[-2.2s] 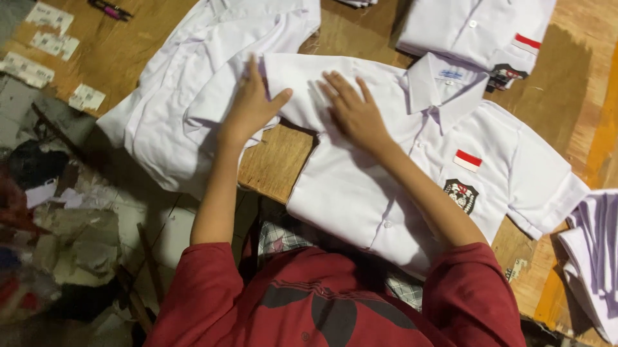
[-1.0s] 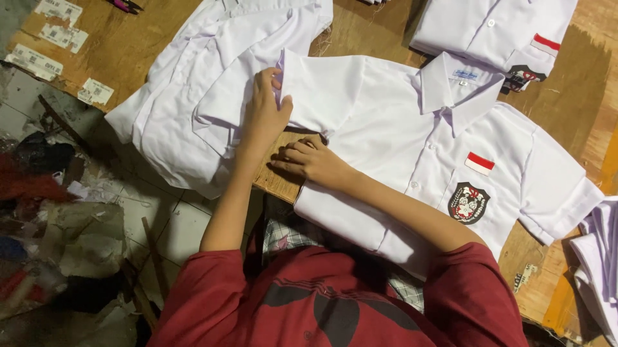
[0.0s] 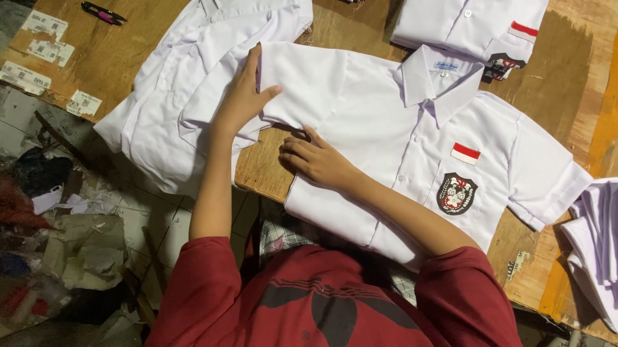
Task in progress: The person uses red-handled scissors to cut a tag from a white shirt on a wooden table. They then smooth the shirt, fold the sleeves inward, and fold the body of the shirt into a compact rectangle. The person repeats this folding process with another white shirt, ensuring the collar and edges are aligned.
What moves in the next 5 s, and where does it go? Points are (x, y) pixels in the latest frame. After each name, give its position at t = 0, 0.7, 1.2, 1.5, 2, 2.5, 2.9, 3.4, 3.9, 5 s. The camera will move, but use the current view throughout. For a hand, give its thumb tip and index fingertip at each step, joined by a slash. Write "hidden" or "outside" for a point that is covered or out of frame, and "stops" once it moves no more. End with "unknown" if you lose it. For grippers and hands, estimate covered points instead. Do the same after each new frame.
left hand: (280, 87)/(257, 45) (331, 93)/(340, 75) (355, 100)/(361, 70) (390, 94)/(398, 69) (389, 101)/(391, 63) (387, 87)/(393, 59) (399, 84)/(404, 60) (390, 82)/(389, 52) (398, 104)/(407, 73) (413, 134)/(437, 113)
right hand: (289, 164)/(283, 155) (297, 167)/(286, 146) (323, 168)/(331, 158) (424, 76)/(429, 63) (417, 62)/(434, 68) (423, 60)/(434, 66) (420, 60)/(430, 67) (418, 60)/(429, 65) (418, 96)/(428, 77) (422, 151)/(423, 138)

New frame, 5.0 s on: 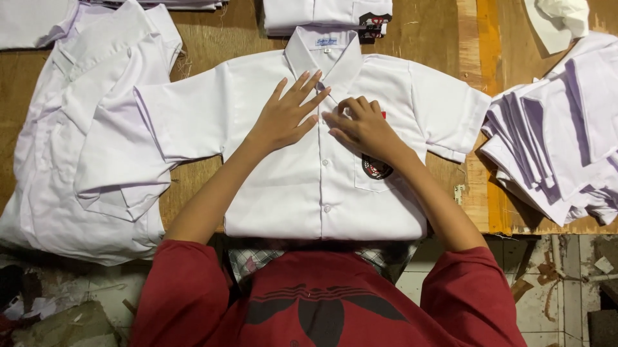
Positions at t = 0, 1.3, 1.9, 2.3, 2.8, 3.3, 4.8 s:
white short-sleeved uniform shirt: (324, 147) (324, 147) (324, 147) (324, 147) (325, 146) (325, 144) (333, 133)
left hand: (317, 118)/(331, 90) (328, 149)/(338, 120) (333, 153)/(349, 135) (320, 140)/(333, 125) (257, 88)/(259, 67) (257, 87)/(259, 66) (238, 44)/(240, 34)
right hand: (330, 132)/(327, 118) (360, 178)/(353, 162) (404, 150)/(400, 137) (394, 161)/(385, 150) (388, 93)/(384, 79) (387, 72)/(393, 54) (397, 33)/(399, 16)

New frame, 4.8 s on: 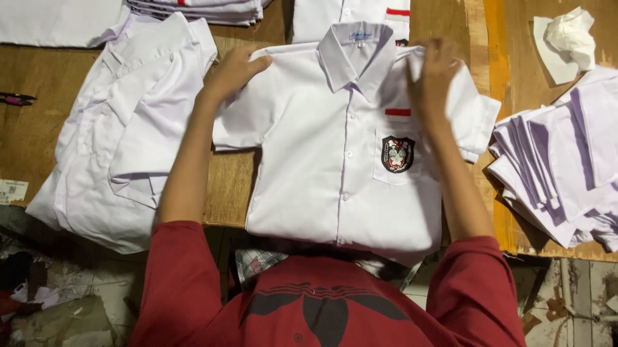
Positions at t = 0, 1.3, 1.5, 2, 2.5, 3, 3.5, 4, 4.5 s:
white short-sleeved uniform shirt: (348, 145) (347, 148) (383, 129) (354, 130) (339, 144) (340, 139) (347, 143) (344, 154) (341, 167)
left hand: (270, 58)/(272, 50) (292, 60)/(308, 64) (254, 54)/(275, 68) (255, 84)/(259, 78) (290, 92)/(287, 81) (299, 97)/(309, 89) (289, 127)/(268, 143) (300, 203)/(302, 168) (270, 196)/(271, 170)
right hand: (412, 58)/(415, 44) (374, 78)/(366, 67) (459, 71)/(472, 56) (488, 66)/(498, 41) (431, 91)/(427, 85) (389, 204)/(375, 200) (430, 226)/(413, 195) (384, 189)/(407, 176) (432, 264)/(422, 254)

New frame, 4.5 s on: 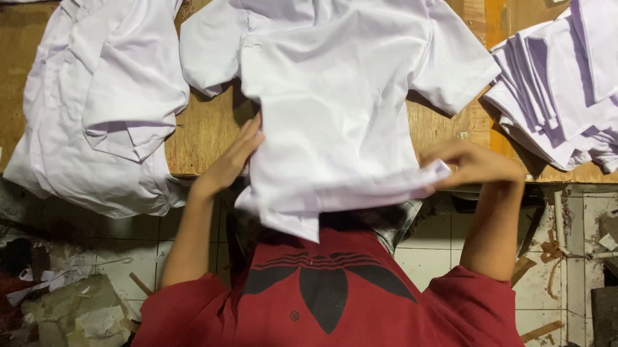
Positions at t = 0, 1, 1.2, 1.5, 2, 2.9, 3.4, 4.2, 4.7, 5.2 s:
white short-sleeved uniform shirt: (333, 101) (338, 98) (337, 98) (333, 100) (326, 104) (329, 96) (326, 92) (324, 87) stops
left hand: (260, 136)/(259, 113) (317, 112)/(322, 81) (284, 53)/(283, 42) (264, 1)/outside (257, 12)/(243, 22) outside outside/(295, 0) outside outside/(284, 9) outside
right hand: (432, 190)/(422, 182) (358, 104)/(360, 77) (366, 83)/(360, 77) outside (329, 4)/outside outside outside outside outside outside

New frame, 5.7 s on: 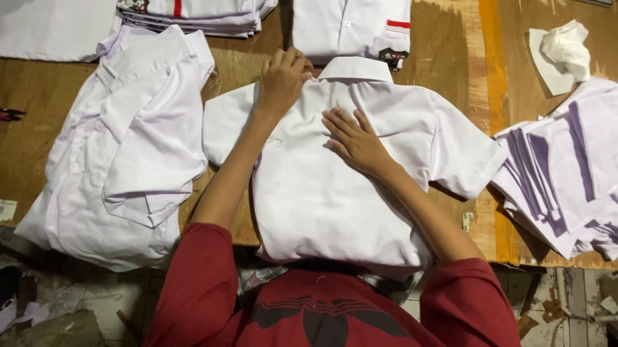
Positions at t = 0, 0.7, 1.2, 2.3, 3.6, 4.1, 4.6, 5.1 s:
left hand: (310, 75)/(307, 65) (338, 122)/(346, 103) (292, 123)/(288, 125) (235, 99)/(223, 92) (213, 128)/(197, 106) (293, 106)/(290, 89) (296, 121)/(281, 85) (303, 128)/(281, 85)
right hand: (329, 143)/(323, 119) (373, 165)/(370, 161) (391, 143)/(391, 125) (396, 73)/(417, 69) (291, 151)/(285, 144) (305, 67)/(285, 61) (298, 111)/(291, 98) (293, 54)/(290, 51)

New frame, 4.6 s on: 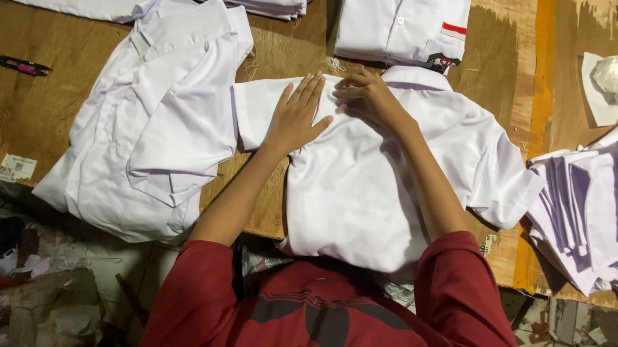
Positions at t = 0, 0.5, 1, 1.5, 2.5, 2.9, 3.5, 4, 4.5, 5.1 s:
left hand: (331, 118)/(322, 79) (337, 126)/(322, 79) (336, 121)/(319, 79) (335, 122)/(333, 84) (336, 116)/(316, 75) (278, 80)/(285, 64) (261, 143)/(247, 141) (262, 150)/(248, 153) (264, 141)/(256, 148) (279, 150)/(280, 124)
right hand: (336, 108)/(332, 95) (339, 48)/(337, 44) (379, 119)/(378, 101) (354, 83)/(355, 74) (345, 37)/(326, 15) (327, 78)/(327, 62) (299, 165)/(294, 132) (288, 158)/(283, 128) (287, 168)/(282, 124) (297, 160)/(289, 130)

